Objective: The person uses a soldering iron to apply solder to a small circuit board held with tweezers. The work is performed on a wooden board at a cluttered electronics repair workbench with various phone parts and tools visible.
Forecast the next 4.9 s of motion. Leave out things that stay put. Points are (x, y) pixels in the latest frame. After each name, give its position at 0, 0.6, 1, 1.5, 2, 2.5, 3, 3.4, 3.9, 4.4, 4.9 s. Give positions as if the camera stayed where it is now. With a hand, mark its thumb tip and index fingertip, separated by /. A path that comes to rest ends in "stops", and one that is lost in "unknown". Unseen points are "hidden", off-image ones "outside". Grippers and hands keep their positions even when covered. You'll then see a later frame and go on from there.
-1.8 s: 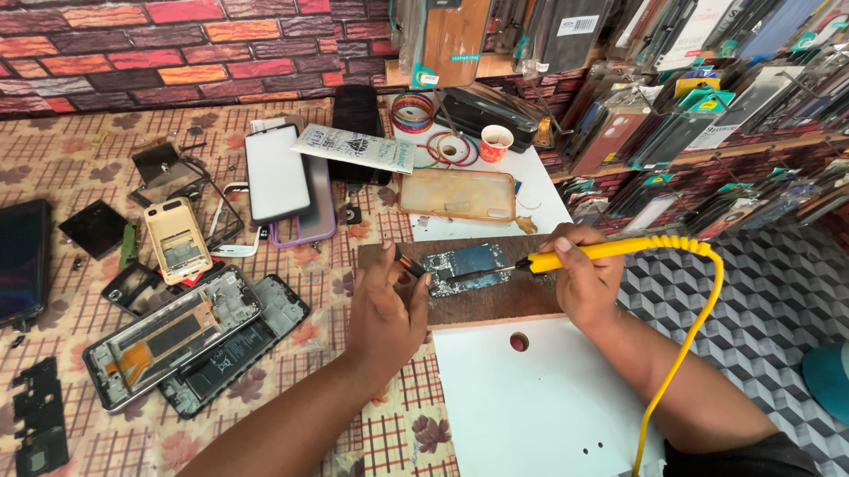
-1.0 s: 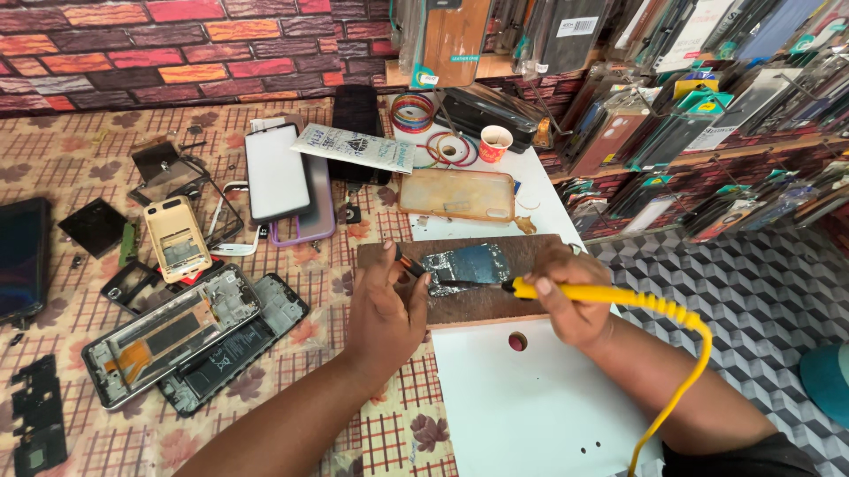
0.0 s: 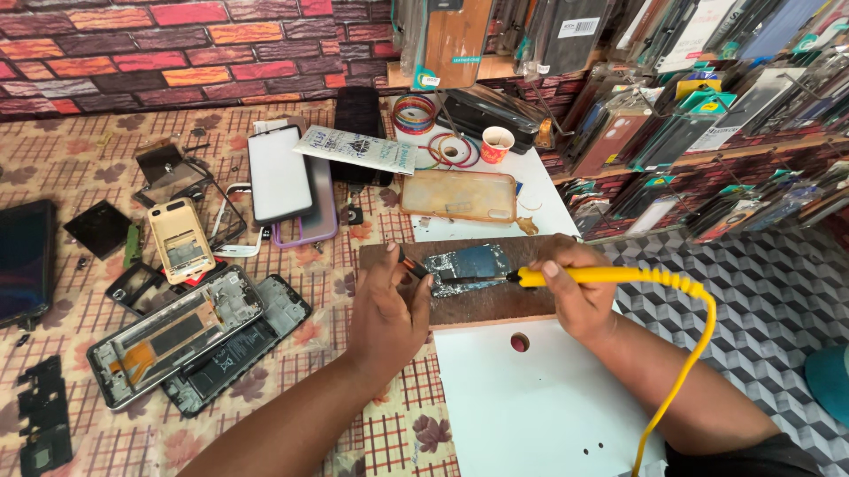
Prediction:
yellow soldering iron: (564, 276) (571, 248) (567, 242) (561, 246) (557, 242) (567, 238) (558, 238) (556, 240) (561, 231) (559, 230) (556, 244)
left hand: (427, 284)/(397, 248) (429, 283)/(396, 247) (429, 282)/(397, 249) (429, 281)/(398, 249) (430, 281)/(398, 249) (416, 274)/(373, 241) (415, 277)/(375, 242) (417, 275)/(380, 246) stops
right hand: (548, 264)/(546, 268) (561, 236)/(553, 239) (558, 229)/(548, 235) (546, 235)/(537, 242) (545, 233)/(535, 235) (559, 226)/(548, 229) (545, 227)/(536, 233) (543, 228)/(534, 234) (551, 219)/(539, 226) (547, 219)/(536, 226) (541, 233)/(534, 240)

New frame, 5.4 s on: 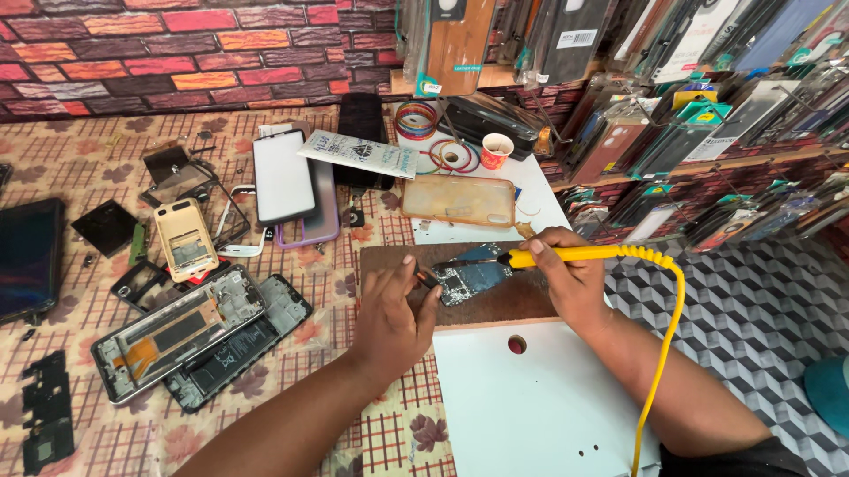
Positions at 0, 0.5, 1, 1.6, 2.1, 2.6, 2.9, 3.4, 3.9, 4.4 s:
yellow soldering iron: (554, 256) (559, 223) (557, 226) (555, 231) (557, 239) (562, 227) (559, 228) (559, 232) (561, 235) (565, 228)
black and orange tweezers: (426, 278) (411, 265) stops
left hand: (435, 293)/(409, 262) (427, 284)/(388, 244) stops
right hand: (537, 246)/(529, 250) (550, 212)/(544, 224) (547, 215)/(540, 224) (544, 221)/(535, 229) (544, 229)/(537, 235) (553, 216)/(544, 224) (549, 216)/(539, 225) (546, 222)/(537, 229) (546, 224)/(538, 230) (555, 217)/(545, 224)

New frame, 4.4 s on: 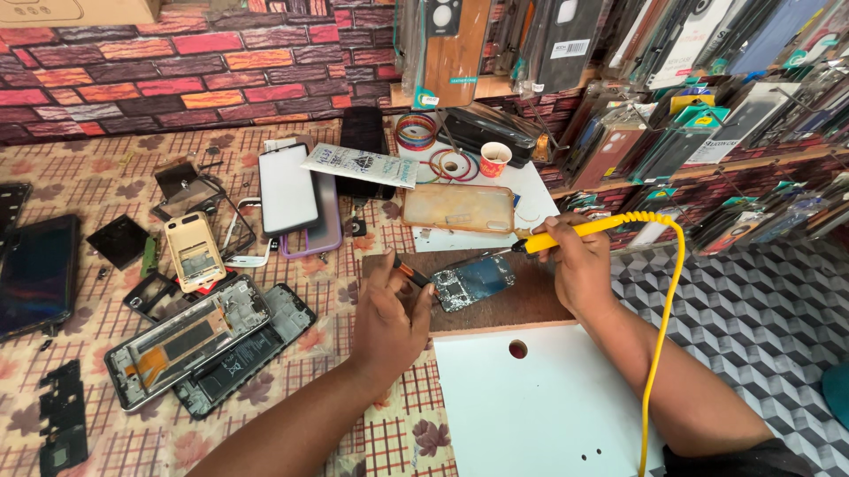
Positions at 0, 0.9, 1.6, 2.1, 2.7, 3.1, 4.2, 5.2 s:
yellow soldering iron: (564, 235) (560, 263) (568, 239) (565, 246) (545, 306) (569, 242) (556, 289) (567, 240)
right hand: (554, 224)/(544, 231) (539, 252)/(535, 258) (556, 227)/(546, 233) (549, 236)/(540, 243) (517, 289)/(522, 292) (557, 233)/(546, 238) (531, 275)/(533, 280) (554, 227)/(543, 236)

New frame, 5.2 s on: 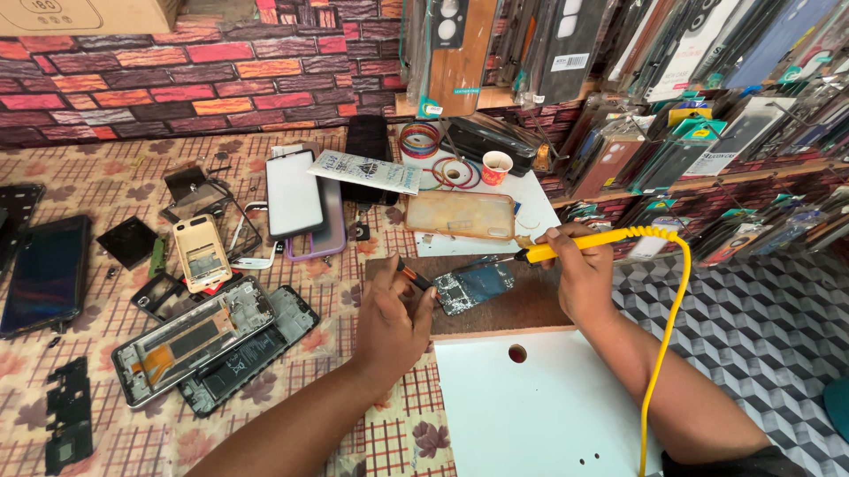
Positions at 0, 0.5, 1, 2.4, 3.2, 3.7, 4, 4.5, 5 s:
yellow soldering iron: (568, 246) (566, 248) (557, 291) (563, 266) (573, 241) (570, 241) (569, 241) (563, 272) (583, 240)
right hand: (555, 234)/(544, 242) (552, 237)/(541, 244) (530, 278)/(535, 280) (544, 255)/(539, 262) (564, 229)/(555, 235) (557, 230)/(549, 239) (557, 230)/(548, 238) (543, 261)/(541, 266) (575, 228)/(569, 229)

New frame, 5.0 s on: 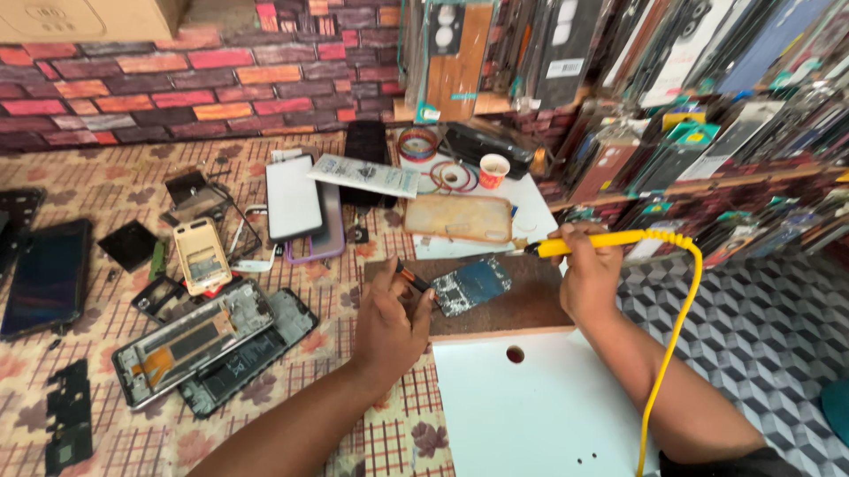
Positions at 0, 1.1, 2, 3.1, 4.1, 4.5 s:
right hand: (570, 232)/(565, 234) (553, 240)/(545, 245) (560, 239)/(554, 243) (557, 242)/(549, 246) stops

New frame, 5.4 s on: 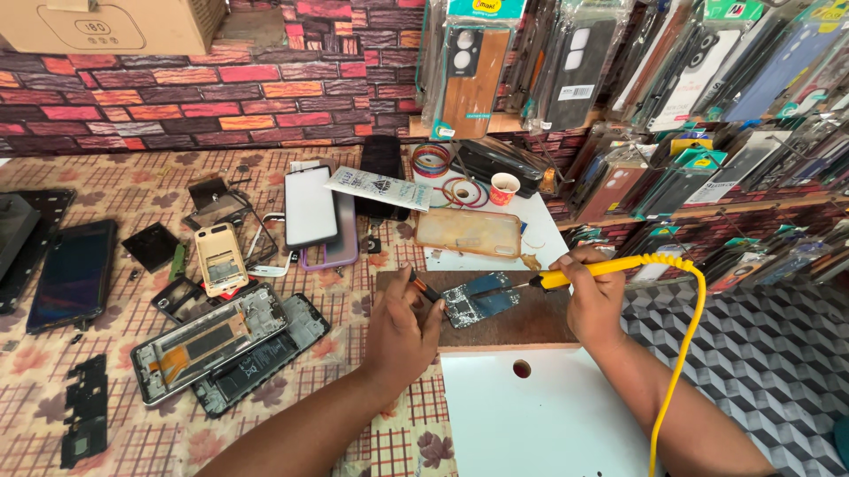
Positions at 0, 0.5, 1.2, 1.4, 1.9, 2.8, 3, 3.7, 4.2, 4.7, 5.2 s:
yellow soldering iron: (581, 273) (587, 270) (584, 269) (583, 270) (581, 270) (584, 267) (586, 267) (590, 265) (596, 277) (598, 302) (588, 303)
right hand: (567, 264)/(561, 268) (575, 259)/(571, 266) (571, 259)/(567, 263) (570, 259)/(566, 263) (569, 260)/(563, 265) (575, 257)/(568, 260) (576, 256)/(569, 260) (581, 251)/(575, 256) (590, 266)/(581, 267) (593, 294)/(581, 290) (573, 293)/(562, 295)

